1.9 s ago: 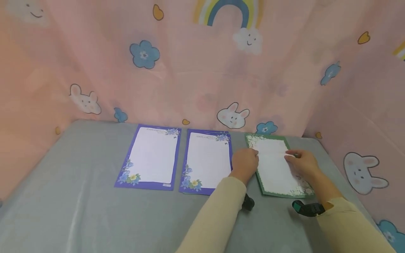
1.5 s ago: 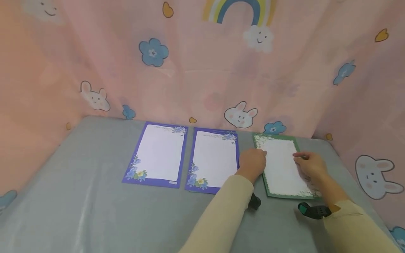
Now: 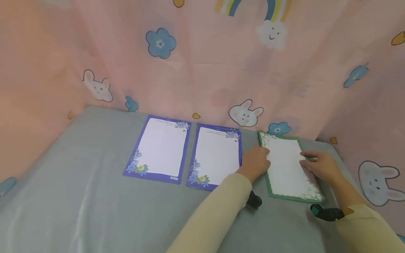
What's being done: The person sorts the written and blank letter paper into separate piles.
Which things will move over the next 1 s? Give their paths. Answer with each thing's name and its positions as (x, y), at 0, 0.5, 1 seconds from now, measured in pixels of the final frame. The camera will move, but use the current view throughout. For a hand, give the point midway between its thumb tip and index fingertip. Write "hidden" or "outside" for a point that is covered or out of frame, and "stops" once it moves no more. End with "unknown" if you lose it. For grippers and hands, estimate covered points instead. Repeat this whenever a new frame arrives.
left hand: (274, 155) (253, 149) (219, 138)
right hand: (306, 157) (309, 144) (274, 136)

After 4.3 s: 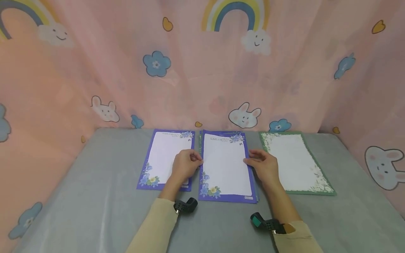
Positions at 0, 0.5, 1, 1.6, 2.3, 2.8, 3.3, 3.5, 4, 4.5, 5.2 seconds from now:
purple-bordered letter paper: (226, 166) (226, 166) (226, 165) (226, 163) (227, 160) (226, 159) (224, 159) (224, 156) (216, 153) (208, 152) (172, 145)
left hand: (208, 161) (207, 159) (208, 157) (208, 158) (210, 156) (210, 154) (209, 151) (207, 149) (198, 144) (189, 143) (154, 135)
right hand: (253, 155) (252, 154) (253, 155) (252, 153) (254, 151) (255, 148) (249, 153) (249, 152) (245, 148) (238, 148) (201, 138)

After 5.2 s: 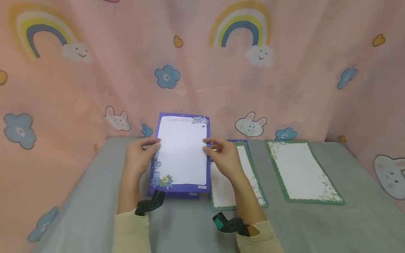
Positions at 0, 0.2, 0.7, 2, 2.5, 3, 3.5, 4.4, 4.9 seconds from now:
purple-bordered letter paper: (182, 152) (177, 159) (176, 164) stops
left hand: (165, 142) (163, 146) (164, 152) (166, 158) (168, 159) (168, 159) (168, 159) (207, 162) (215, 164)
right hand: (209, 145) (204, 151) (200, 158) (200, 163) (200, 163) (202, 162) (203, 161) (233, 156) (256, 161)

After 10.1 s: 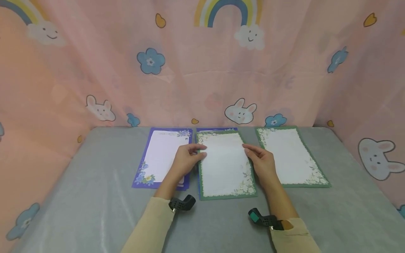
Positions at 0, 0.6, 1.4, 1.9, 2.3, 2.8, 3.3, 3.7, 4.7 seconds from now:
green-bordered letter paper: (225, 164) (228, 159) (253, 152) (280, 147) (290, 146) (292, 154) (293, 161) (292, 158) (286, 156)
left hand: (212, 151) (215, 146) (238, 136) (263, 131) (273, 132) (276, 140) (278, 147) (277, 150) (272, 157)
right hand: (249, 147) (258, 144) (285, 137) (306, 132) (315, 135) (317, 140) (314, 145) (309, 144) (302, 148)

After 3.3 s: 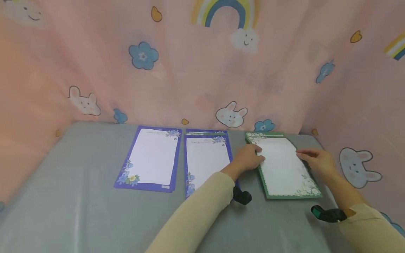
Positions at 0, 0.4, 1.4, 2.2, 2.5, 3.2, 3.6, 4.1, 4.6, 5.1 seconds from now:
green-bordered letter paper: (281, 166) (280, 163) (274, 161) stops
purple-bordered letter paper: (208, 163) (208, 163) (208, 163) (208, 163) (208, 163) (211, 169) (211, 168) (214, 171) (213, 168) (214, 163)
left hand: (268, 152) (266, 154) (261, 161) (256, 160) (243, 155) (200, 151) (196, 149) (196, 152) stops
right hand: (301, 151) (297, 150) (289, 154) (280, 148) (257, 146) (237, 151) stops

